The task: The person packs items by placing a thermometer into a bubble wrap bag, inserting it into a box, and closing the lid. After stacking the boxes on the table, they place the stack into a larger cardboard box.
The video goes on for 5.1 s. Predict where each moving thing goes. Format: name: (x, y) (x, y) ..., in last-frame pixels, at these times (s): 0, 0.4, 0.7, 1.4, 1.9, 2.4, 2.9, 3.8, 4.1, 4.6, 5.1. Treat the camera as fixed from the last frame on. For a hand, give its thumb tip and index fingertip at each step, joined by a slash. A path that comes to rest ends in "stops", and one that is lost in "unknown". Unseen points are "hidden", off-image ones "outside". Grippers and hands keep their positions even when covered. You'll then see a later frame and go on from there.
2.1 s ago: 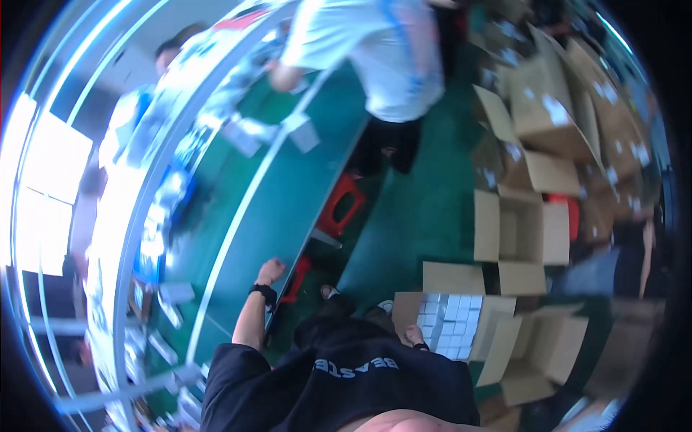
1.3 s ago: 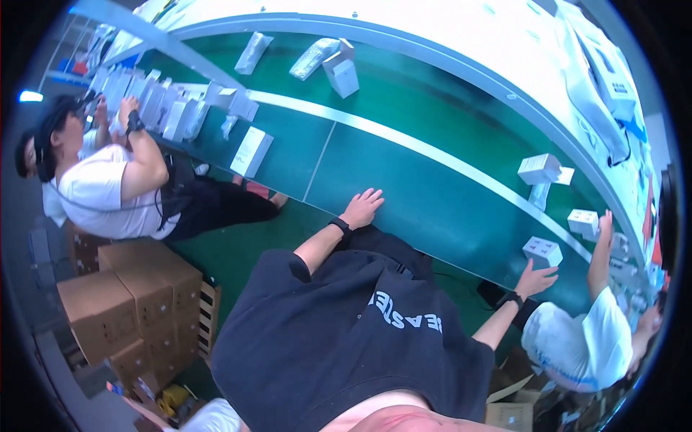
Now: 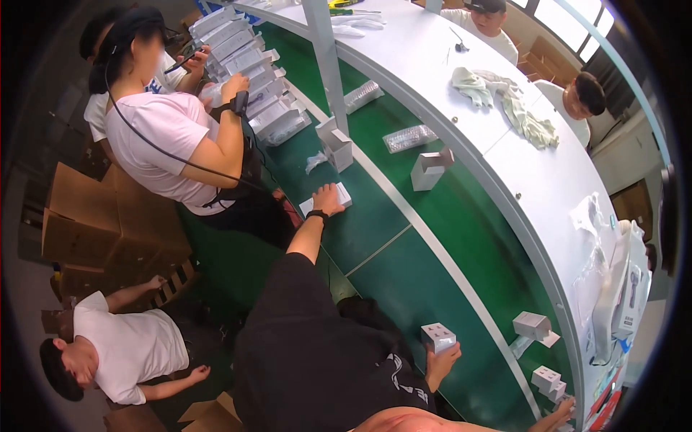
closed white product box: (438, 338) (429, 320) (431, 318) (446, 309) (469, 333) (484, 337) (491, 339) (499, 372) (501, 359) (523, 364) (523, 364)
closed white product box: (327, 200) (404, 250) (426, 298) (438, 301) (454, 319) (472, 326) (480, 330) (496, 362) (493, 339) (518, 349) (518, 349)
left hand: (341, 209)/(333, 188) (405, 270)/(402, 236) (410, 311)/(428, 285) (413, 305)/(440, 285) (425, 313)/(446, 295) (436, 319)/(455, 301) (437, 322)/(457, 302) (451, 346)/(475, 333) (458, 360)/(487, 341) (373, 254)/(378, 238) (352, 239)/(347, 218)
right hand: (430, 344)/(458, 340) (425, 327)/(453, 316) (417, 323)/(441, 306) (421, 307)/(443, 287) (437, 328)/(466, 306) (411, 341)/(425, 335) (411, 338)/(421, 333) (389, 361)/(393, 365) (384, 367)/(387, 369) (394, 333)/(402, 336) (386, 335)/(403, 334)

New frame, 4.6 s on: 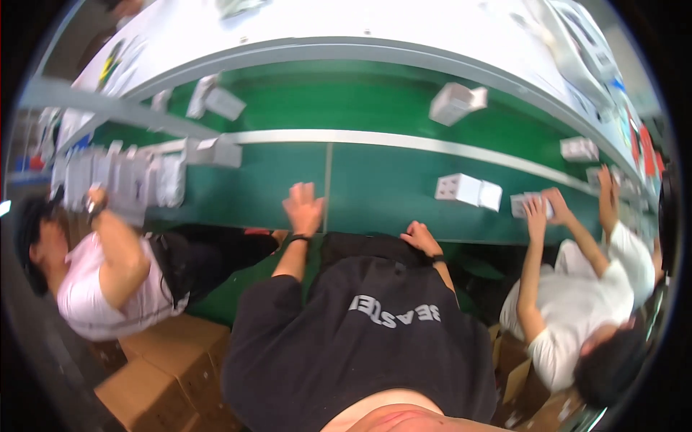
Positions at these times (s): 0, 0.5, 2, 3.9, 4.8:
left hand: (319, 201)/(308, 187) (295, 207)/(275, 198) unknown
right hand: (401, 235)/(409, 231) (397, 242)/(409, 228) (412, 218)/(425, 221) (415, 216)/(433, 210) (421, 215)/(438, 209)

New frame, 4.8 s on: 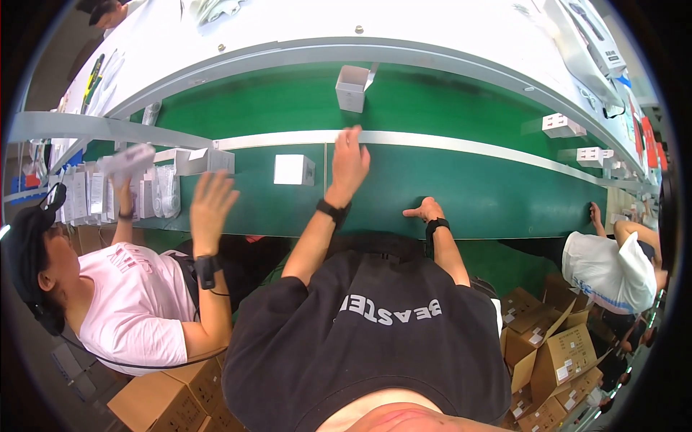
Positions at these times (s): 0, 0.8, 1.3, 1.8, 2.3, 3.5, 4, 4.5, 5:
white product box with open lid: (351, 89) (365, 124) (231, 141) (246, 168) (245, 158) (242, 173) stops
closed white product box: (293, 170) (293, 170) (293, 170) (293, 170) (293, 170) (293, 170) (334, 169) (396, 168) (413, 165)
left hand: (365, 151)/(359, 129) (354, 132)/(345, 121) (243, 145)/(226, 151) (249, 153)/(229, 159) (246, 146)/(229, 151) (305, 181)/(299, 150) (338, 184)/(337, 151) (409, 188)/(411, 155) (408, 170)/(403, 135)
right hand: (406, 214)/(426, 208) (403, 216)/(422, 208) (411, 215)/(431, 211) (411, 216)/(430, 212) (412, 217)/(431, 215) (410, 220)/(428, 213) (405, 218)/(422, 211) (368, 193)/(394, 170) (403, 185)/(425, 178)

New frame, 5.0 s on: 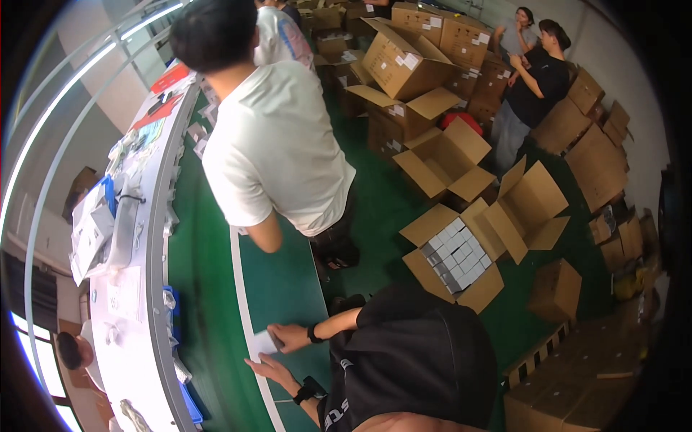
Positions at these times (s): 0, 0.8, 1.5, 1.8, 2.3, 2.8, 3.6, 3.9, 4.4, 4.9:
closed white product box: (265, 343) (250, 277) (241, 281) stops
left hand: (268, 350)/(244, 357) (335, 385)/(301, 396) unknown
right hand: (282, 349)/(271, 332) (261, 291)/(259, 261) (256, 314)/(262, 300) (273, 399)/(316, 396) (280, 427)/outside (263, 424)/outside outside outside (314, 317)/(306, 305) (324, 310)/(319, 293)

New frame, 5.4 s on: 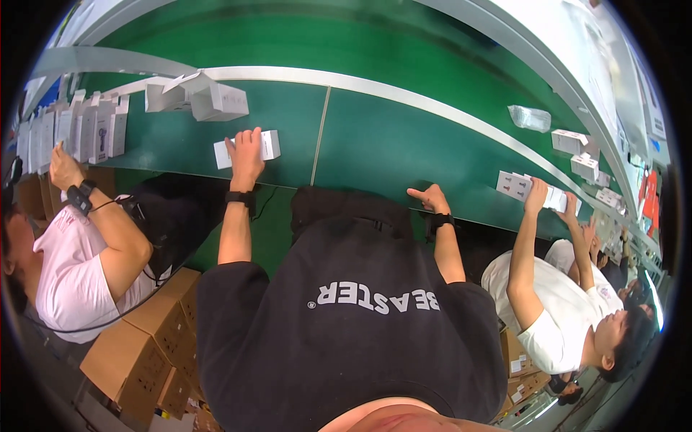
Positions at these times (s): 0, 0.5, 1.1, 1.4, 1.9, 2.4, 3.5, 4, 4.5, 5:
white product box with open lid: (220, 102) (220, 102) (220, 102) (220, 102) (220, 102) (344, 146) (321, 127) stops
closed white product box: (247, 149) (396, 154) (497, 171) (510, 179) stops
thermometer in bubble wrap bag: hidden (329, 36) (314, 33) (377, 79) (422, 172) (421, 174) (464, 211) (441, 233) (414, 210) (427, 201)
left hand: (261, 154)/(258, 129) (382, 163)/(379, 125) (331, 64)/(325, 53) (371, 123)/(371, 110) (251, 112)/(199, 117) (349, 135)/(340, 96) (330, 146)/(289, 123) (382, 237)/(385, 174) (381, 235)/(385, 175) (390, 232)/(391, 174)
right hand: (409, 188)/(426, 195) (396, 159)/(428, 131) (499, 181)/(521, 168) (434, 139)/(449, 129) (425, 147)/(419, 146) (422, 151)/(421, 149) (430, 196)/(444, 161) (405, 248)/(432, 181) (382, 231)/(402, 156) (393, 214)/(405, 151)

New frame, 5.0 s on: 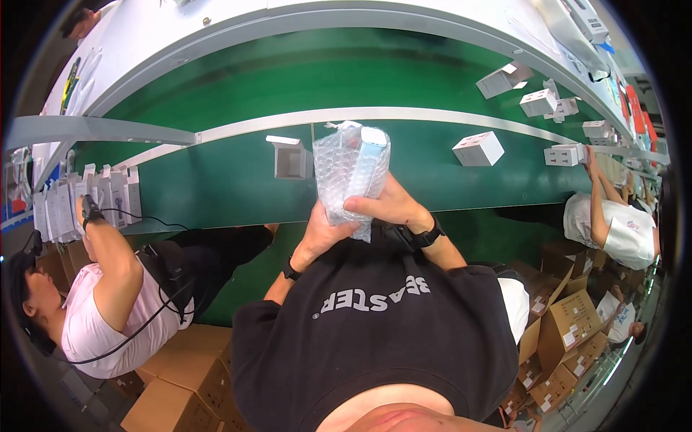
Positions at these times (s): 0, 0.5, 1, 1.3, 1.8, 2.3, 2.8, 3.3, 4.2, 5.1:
white product box with open lid: (291, 159) (291, 159) (299, 155) (317, 149) (316, 156) (327, 172) (334, 164) (339, 166) (335, 160) (348, 162)
thermometer in bubble wrap bag: (351, 176) (378, 173) (324, 147) (342, 141) (335, 148) (330, 159) (335, 170) (342, 169) (328, 169) (338, 173)
left hand: (361, 226)/(350, 179) (325, 194)/(308, 165) (301, 170)/(292, 152) (307, 166)/(305, 151) (311, 173)/(309, 159) (324, 177)/(327, 179) (322, 176)/(322, 166) (338, 173)/(323, 156) (345, 174)/(326, 153) (354, 177)/(336, 155)
right hand: (347, 205)/(347, 153) (398, 146)/(396, 145) (352, 118)/(346, 117) (365, 116)/(366, 117) (342, 142)/(347, 121) (342, 167)/(334, 150) (346, 174)/(341, 160) (354, 131)/(351, 118) (343, 169)/(332, 153) (359, 174)/(352, 167)

